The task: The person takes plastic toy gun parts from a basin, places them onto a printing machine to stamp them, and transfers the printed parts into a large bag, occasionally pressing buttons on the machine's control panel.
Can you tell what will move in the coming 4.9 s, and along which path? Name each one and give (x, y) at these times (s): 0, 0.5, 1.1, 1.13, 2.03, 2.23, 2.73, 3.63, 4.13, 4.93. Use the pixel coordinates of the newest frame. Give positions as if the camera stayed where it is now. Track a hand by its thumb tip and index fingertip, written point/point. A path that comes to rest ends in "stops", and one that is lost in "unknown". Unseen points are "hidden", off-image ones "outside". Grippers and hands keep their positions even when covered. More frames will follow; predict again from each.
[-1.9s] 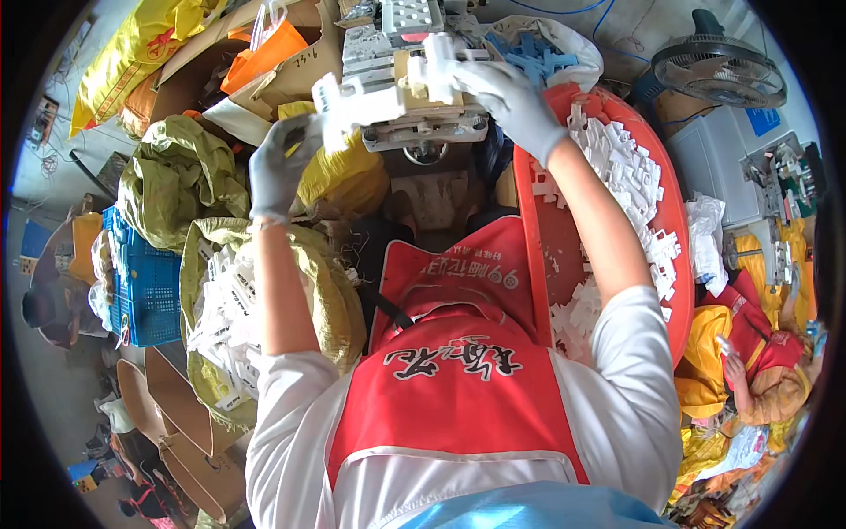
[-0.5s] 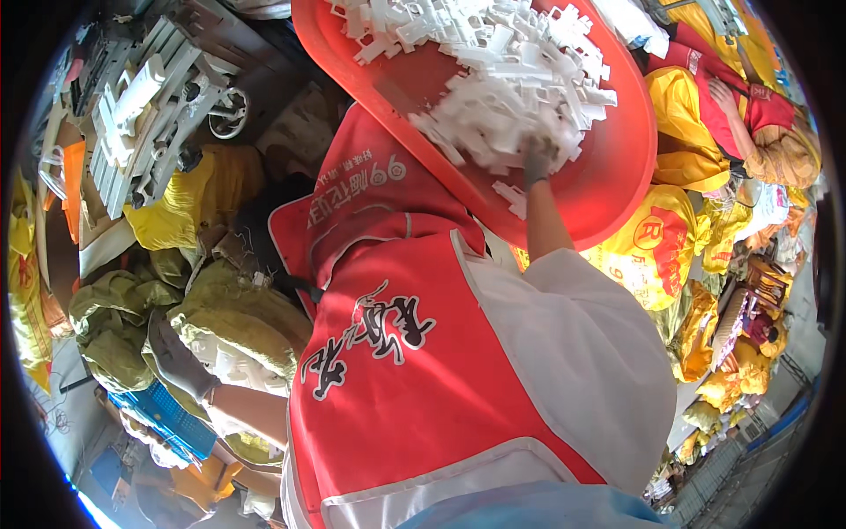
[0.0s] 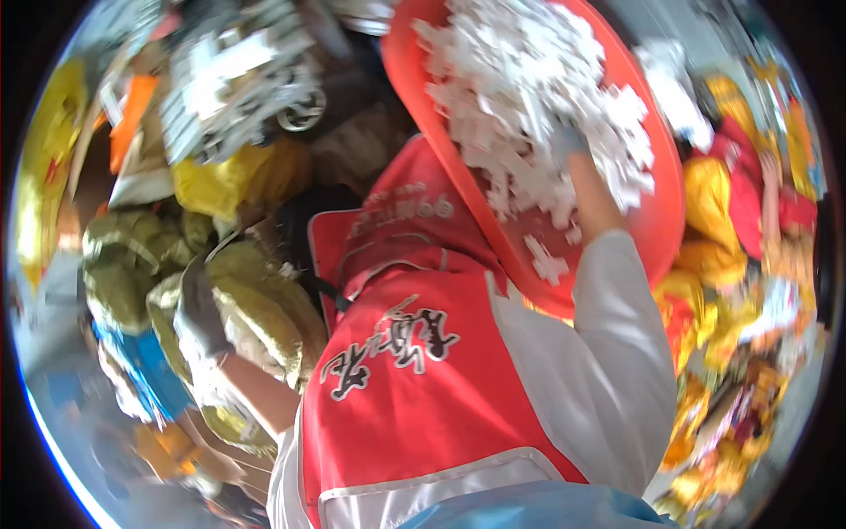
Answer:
white plastic toy gun part: (222, 66) (222, 66) (216, 67) (210, 73) (167, 321) hidden hidden hidden hidden hidden
white plastic toy gun part: hidden (538, 108) (437, 20) (404, 8) (217, 81) (217, 81) (217, 81) (217, 81) (225, 77) (181, 246)
white plastic toy gun part: hidden hidden hidden hidden hidden hidden hidden (531, 109) (481, 72) (210, 87)
left hand: (199, 281)/(194, 268) (183, 160)/(174, 145) (193, 111)/(180, 92) (188, 114)/(175, 96) (184, 360)/(168, 356) (178, 359)/(165, 351) (194, 279)/(189, 265) (178, 140)/(170, 124) (207, 103)/(192, 84) (187, 291)/(173, 278)
right hand: (551, 133)/(545, 106) (542, 128)/(544, 117) (467, 59)/(458, 35) (446, 47)/(438, 19) (489, 61)/(484, 43) (537, 130)/(540, 120) (521, 135)/(523, 122) (544, 131)/(543, 118) (510, 98)/(503, 83) (305, 23)/outside

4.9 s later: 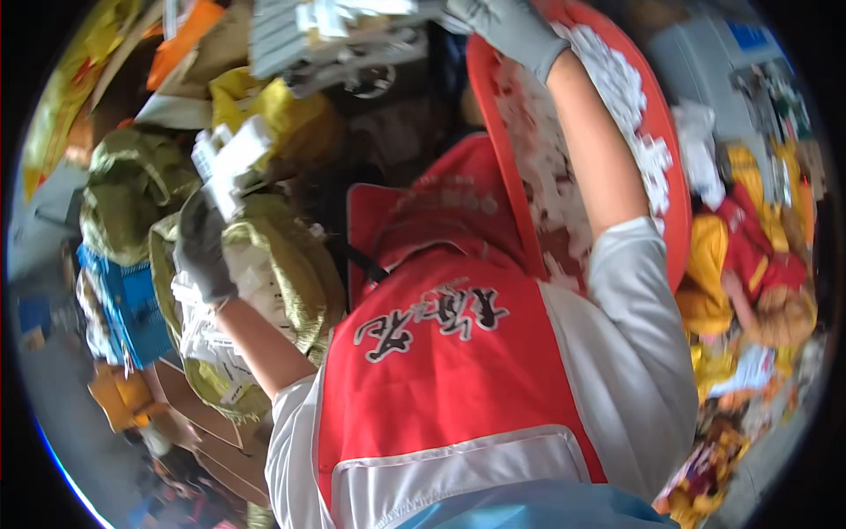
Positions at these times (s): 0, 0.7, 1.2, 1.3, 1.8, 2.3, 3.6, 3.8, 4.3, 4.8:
white plastic toy gun part: (350, 9) (350, 9) (350, 9) (350, 9) (350, 9) (362, 6) (271, 92) (231, 132) hidden hidden
white plastic toy gun part: hidden hidden hidden hidden (568, 146) (560, 106) (352, 4) (337, 10) (319, 14) (319, 14)
left hand: (212, 213)/(200, 195) (183, 338)/(171, 335) (171, 266)/(163, 258) (172, 242)/(166, 231) (254, 109)/(248, 89) (317, 24)/outside (236, 145)/(226, 125) (206, 192)/(195, 174) (155, 327)/(148, 320) (184, 241)/(180, 229)
right hand: outside (544, 129)/(547, 122) (541, 191)/(544, 185) (547, 182)/(558, 168) (562, 164)/(568, 154) (563, 131)/(565, 115) (395, 12)/outside (406, 17)/outside (575, 132)/(588, 129) (574, 136)/(574, 113)

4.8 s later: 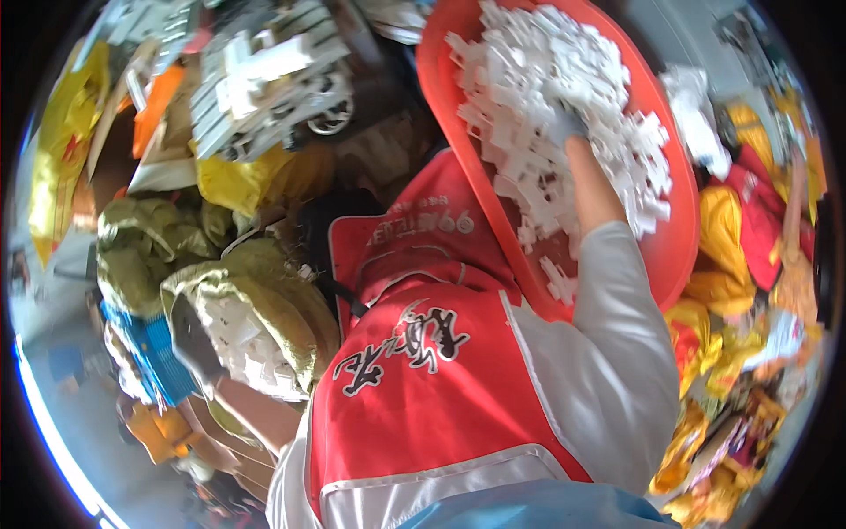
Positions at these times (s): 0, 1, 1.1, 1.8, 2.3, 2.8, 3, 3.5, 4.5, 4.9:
white plastic toy gun part: (259, 69) (313, 50) (312, 48) (213, 183) (176, 313) hidden hidden hidden hidden hidden
white plastic toy gun part: hidden (520, 100) (499, 68) (228, 92) (223, 102) (223, 102) (223, 102) (223, 102) (173, 197) (181, 276)
white plastic toy gun part: hidden hidden hidden hidden hidden hidden hidden (543, 127) (248, 63) (250, 90)
left hand: (188, 310)/(184, 299) (237, 102)/(228, 81) (236, 102)/(228, 82) (192, 245)/(181, 234) (185, 352)/(176, 343) (199, 376)/(189, 378) (181, 334)/(170, 332) (210, 149)/(197, 133) (189, 218)/(173, 202) (188, 314)/(176, 303)
right hand: (554, 121)/(550, 96) (565, 116)/(547, 103) (551, 91)/(532, 77) (315, 59)/(276, 59) (527, 161)/(527, 147) (521, 154)/(533, 135) (523, 163)/(536, 142) (554, 144)/(554, 126) (310, 54)/(285, 31) (323, 41)/(297, 27)

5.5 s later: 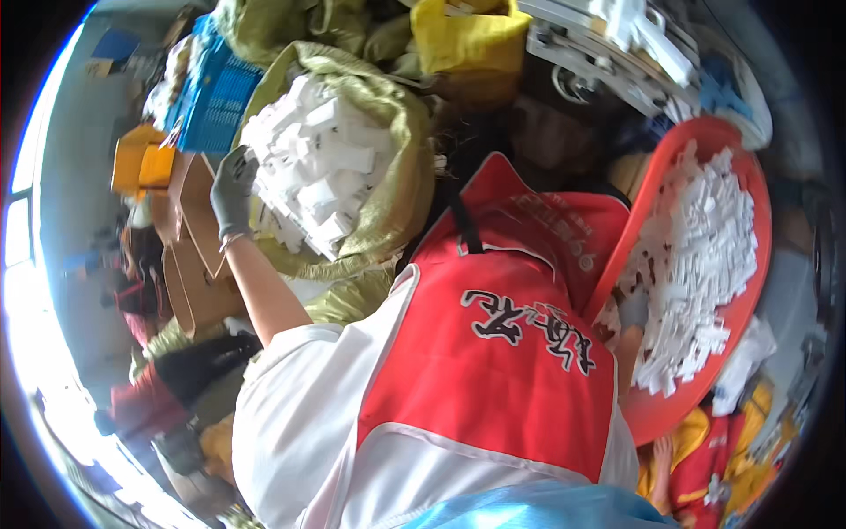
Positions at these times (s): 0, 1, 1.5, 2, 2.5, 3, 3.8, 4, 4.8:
white plastic toy gun part: (640, 29) (640, 29) (640, 29) (645, 28) (495, 9) (334, 86) hidden hidden hidden
white plastic toy gun part: hidden (654, 262) (662, 241) (736, 127) (636, 21) (646, 30) stops
left hand: (252, 160)/(243, 148) (559, 11)/outside (591, 14)/outside (589, 10)/outside (444, 28)/(438, 5) (304, 123)/(296, 100) unknown
right hand: (615, 286)/(637, 273) (643, 286)/(659, 277) (650, 275)/(665, 261) (735, 185)/(742, 164) (665, 58)/(662, 26) (697, 141)/(707, 120) (632, 227)/(635, 206) (612, 244)/(615, 228) (595, 237)/(599, 222)

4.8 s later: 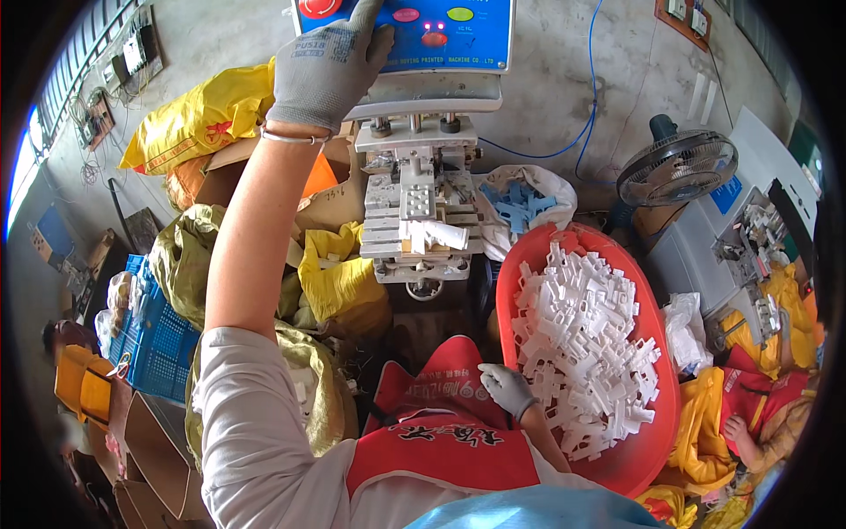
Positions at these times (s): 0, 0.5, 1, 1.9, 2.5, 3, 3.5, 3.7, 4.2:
right hand: (484, 377)/(482, 367) (484, 381)/(481, 371) (482, 382)/(479, 373) (479, 383)/(476, 373) (477, 388)/(476, 379) (477, 389)/(475, 381) (494, 384)/(493, 375) (540, 371)/(545, 362) (552, 327)/(547, 311)

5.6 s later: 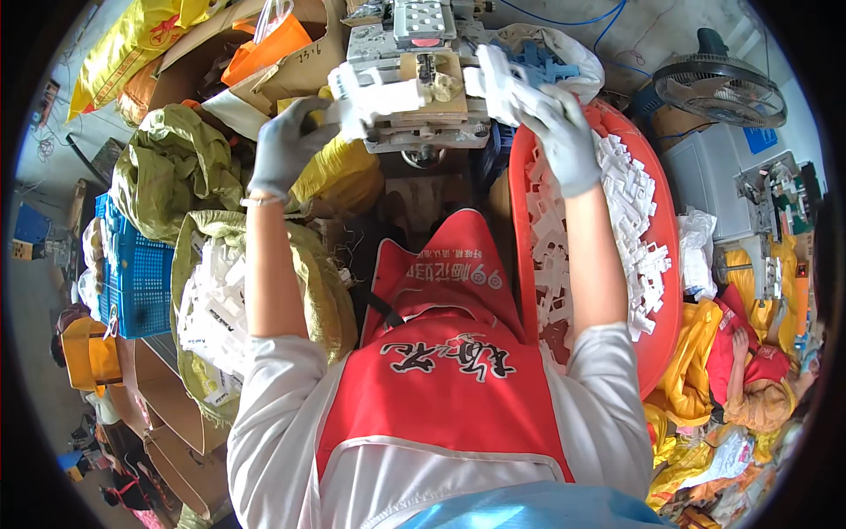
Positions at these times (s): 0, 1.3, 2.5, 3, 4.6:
white plastic toy gun part: (502, 86) (438, 99) (438, 99) (421, 73) hidden
white plastic toy gun part: hidden hidden (578, 224) (556, 121) (465, 61)
left hand: (335, 129)/(324, 107) (206, 272)/(202, 254) (369, 119)/(362, 93) (379, 97)/(373, 74) (186, 333)/(172, 328)
right hand: (549, 106)/(544, 89) (585, 252)/(586, 246) (578, 248)/(583, 234) (570, 159)/(570, 138) (561, 219)/(553, 215)

